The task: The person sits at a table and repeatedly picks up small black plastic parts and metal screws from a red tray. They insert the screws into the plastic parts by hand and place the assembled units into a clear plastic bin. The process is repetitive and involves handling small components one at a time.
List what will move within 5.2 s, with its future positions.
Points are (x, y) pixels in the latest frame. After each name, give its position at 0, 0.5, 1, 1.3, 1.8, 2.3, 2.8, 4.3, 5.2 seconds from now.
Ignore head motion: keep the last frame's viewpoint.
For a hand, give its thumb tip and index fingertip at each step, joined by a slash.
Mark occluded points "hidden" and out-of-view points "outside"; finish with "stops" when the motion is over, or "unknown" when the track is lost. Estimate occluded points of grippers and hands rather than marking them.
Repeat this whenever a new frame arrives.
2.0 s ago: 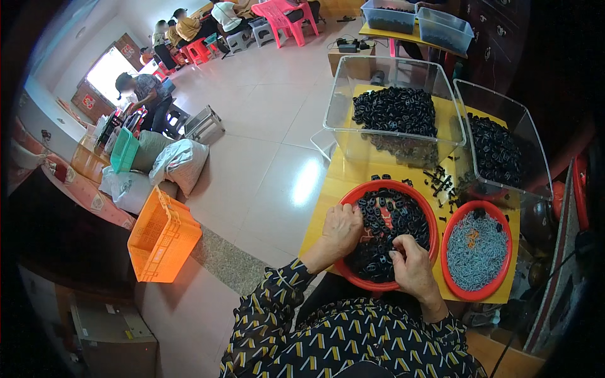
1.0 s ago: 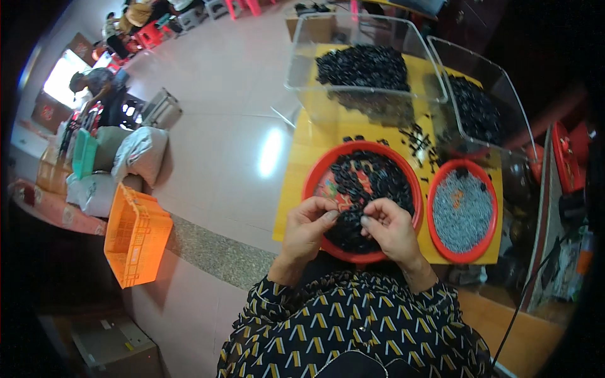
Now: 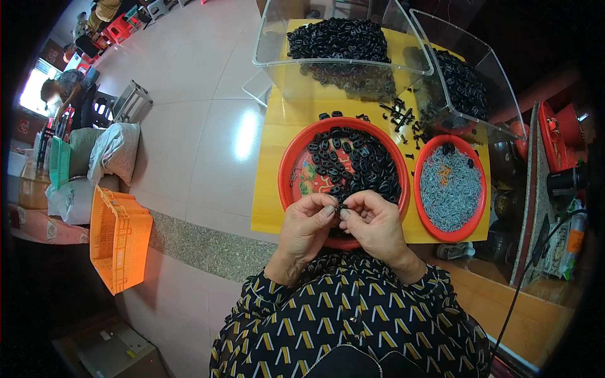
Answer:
small black plastic insert: (342, 207) (343, 208) (348, 208) (360, 197) (358, 198) (349, 196) (350, 202) (349, 213) hidden
black oval plastic buckle: hidden hidden hidden hidden hidden (340, 205) (333, 208) (343, 218) (347, 226)
left hand: (329, 209)/(332, 202) (333, 211)/(335, 207) (342, 212)/(344, 212) (321, 179)/(322, 172) (320, 183)/(323, 171) (337, 209)/(336, 204) (328, 212)/(328, 201) (341, 228)/(344, 210) (344, 232)/(347, 218)
right hand: (343, 212)/(345, 206) (344, 212)/(345, 210) (350, 210)/(349, 212) (360, 201)/(359, 197) (359, 200)/(357, 197) (357, 197)/(352, 190) (355, 204)/(352, 199) (350, 218)/(350, 214) (352, 225)/(351, 222)

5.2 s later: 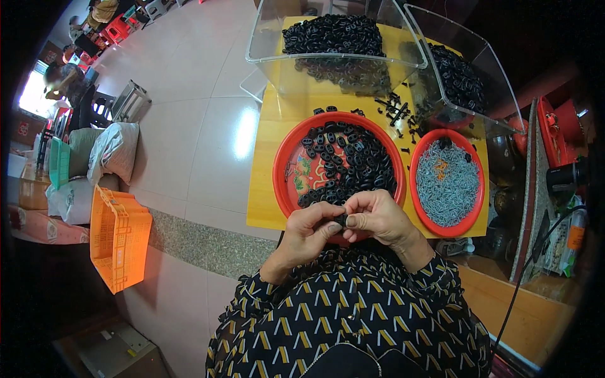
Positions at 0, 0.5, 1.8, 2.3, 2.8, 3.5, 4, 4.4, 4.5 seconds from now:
small black plastic insert: hidden hidden hidden (339, 173) (357, 188) (360, 202) (357, 202) (355, 198) (351, 196)
left hand: (338, 226)/(342, 212) (338, 218)/(340, 205) (315, 217)/(311, 203) (319, 210)/(316, 198) (336, 197)/(333, 194) (295, 179)/(295, 162) (304, 170)/(306, 156) (304, 172)/(305, 169) (306, 172)/(306, 172)
right hand: (347, 219)/(346, 217) (344, 212)/(340, 209) (330, 173)/(331, 169) (344, 175)/(344, 170) (359, 187)/(356, 189) (360, 202)/(358, 201) (361, 204)/(355, 197) (357, 199)/(351, 194) (356, 195)/(351, 194)

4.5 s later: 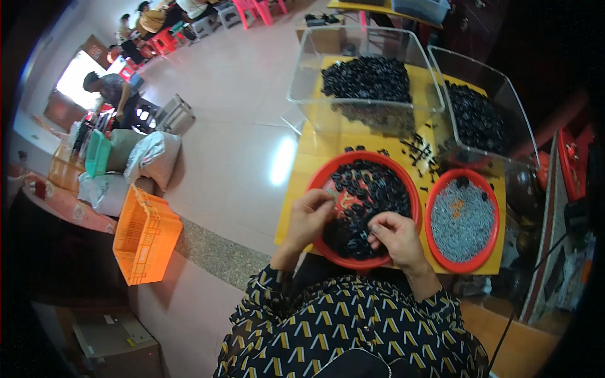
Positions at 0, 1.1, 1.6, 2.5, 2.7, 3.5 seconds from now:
small black plastic insert: (370, 227) (346, 220) (363, 212) (366, 233) stops
small metal screw: (336, 198) (343, 218) (345, 220) (356, 229) stops
left hand: (332, 202)/(332, 203) (343, 221)/(343, 224) (342, 220)/(343, 221) (351, 228)/(353, 233) stops
right hand: (373, 226)/(370, 225) (351, 221)/(351, 220) (363, 214)/(363, 210) (369, 235)/(365, 229) (370, 234)/(366, 229) (364, 235)/(364, 230)

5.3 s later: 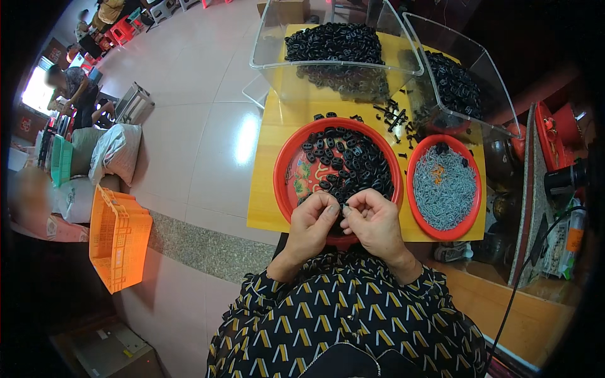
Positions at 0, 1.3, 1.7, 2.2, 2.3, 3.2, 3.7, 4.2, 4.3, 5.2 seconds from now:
small black plastic insert: (343, 206) (361, 191) (365, 192) (369, 187) (365, 187) (347, 199) stops
black oval plastic buckle: hidden hidden hidden (340, 179) (343, 189) (335, 201) (335, 202) stops
left hand: (336, 207)/(337, 210) (335, 174)/(337, 167) (332, 171)/(334, 166) (338, 187)/(339, 179) (341, 196)/(343, 187) (333, 208)/(333, 191) (334, 212)/(335, 194) (336, 213)/(336, 195) stops
right hand: (345, 208)/(348, 207) (362, 193)/(362, 192) (367, 195)/(366, 191) (371, 189)/(369, 187) (369, 187)/(366, 185) (351, 198)/(352, 197) (349, 201)/(351, 201) stops

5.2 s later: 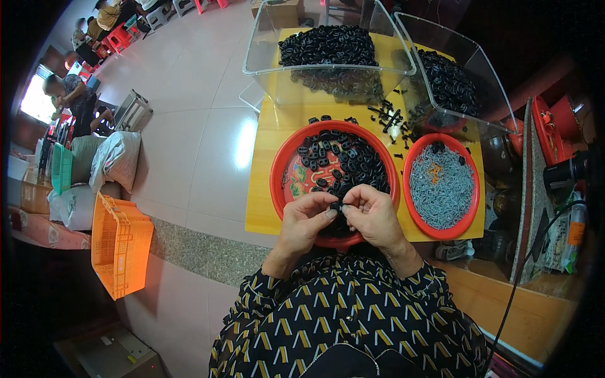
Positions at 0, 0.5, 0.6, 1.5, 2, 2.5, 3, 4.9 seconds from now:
left hand: (334, 211)/(336, 198) (331, 211)/(334, 195) (333, 211)/(335, 195) (336, 214)/(339, 199) (337, 216)/(341, 202) (338, 220)/(343, 206) (336, 212)/(339, 198) (297, 188)/(292, 181)

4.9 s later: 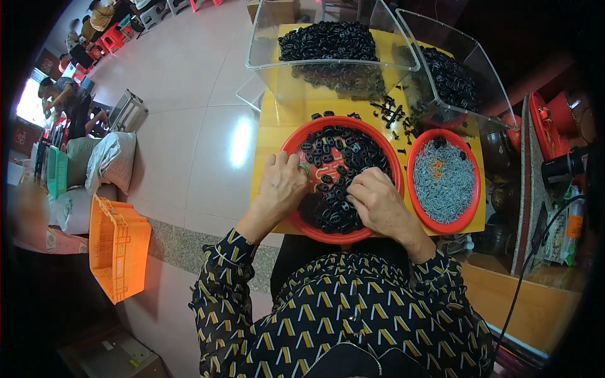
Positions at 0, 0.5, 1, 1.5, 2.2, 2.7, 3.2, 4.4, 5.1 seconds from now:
small black plastic insert: hidden hidden (345, 187) (344, 191) (345, 197) (341, 203) (340, 204) (348, 203) (368, 194)
small metal screw: hidden hidden hidden (333, 195) (332, 197) (329, 196) (334, 201) (344, 203) hidden
left hand: (301, 185)/(296, 178) (305, 182)/(299, 177) (301, 178)/(302, 177) (328, 199)/(329, 191) (327, 202)/(327, 195) (322, 203)/(321, 190) (330, 205)/(327, 193) (338, 207)/(341, 199) (321, 184)/(323, 177)
right hand: (354, 199)/(355, 195) (336, 200)/(336, 193) (351, 189)/(352, 185) (346, 192)/(347, 188) (346, 198)/(347, 197) (343, 205)/(344, 202) (342, 207)/(344, 205) (351, 202)/(351, 202) (368, 197)/(368, 194)

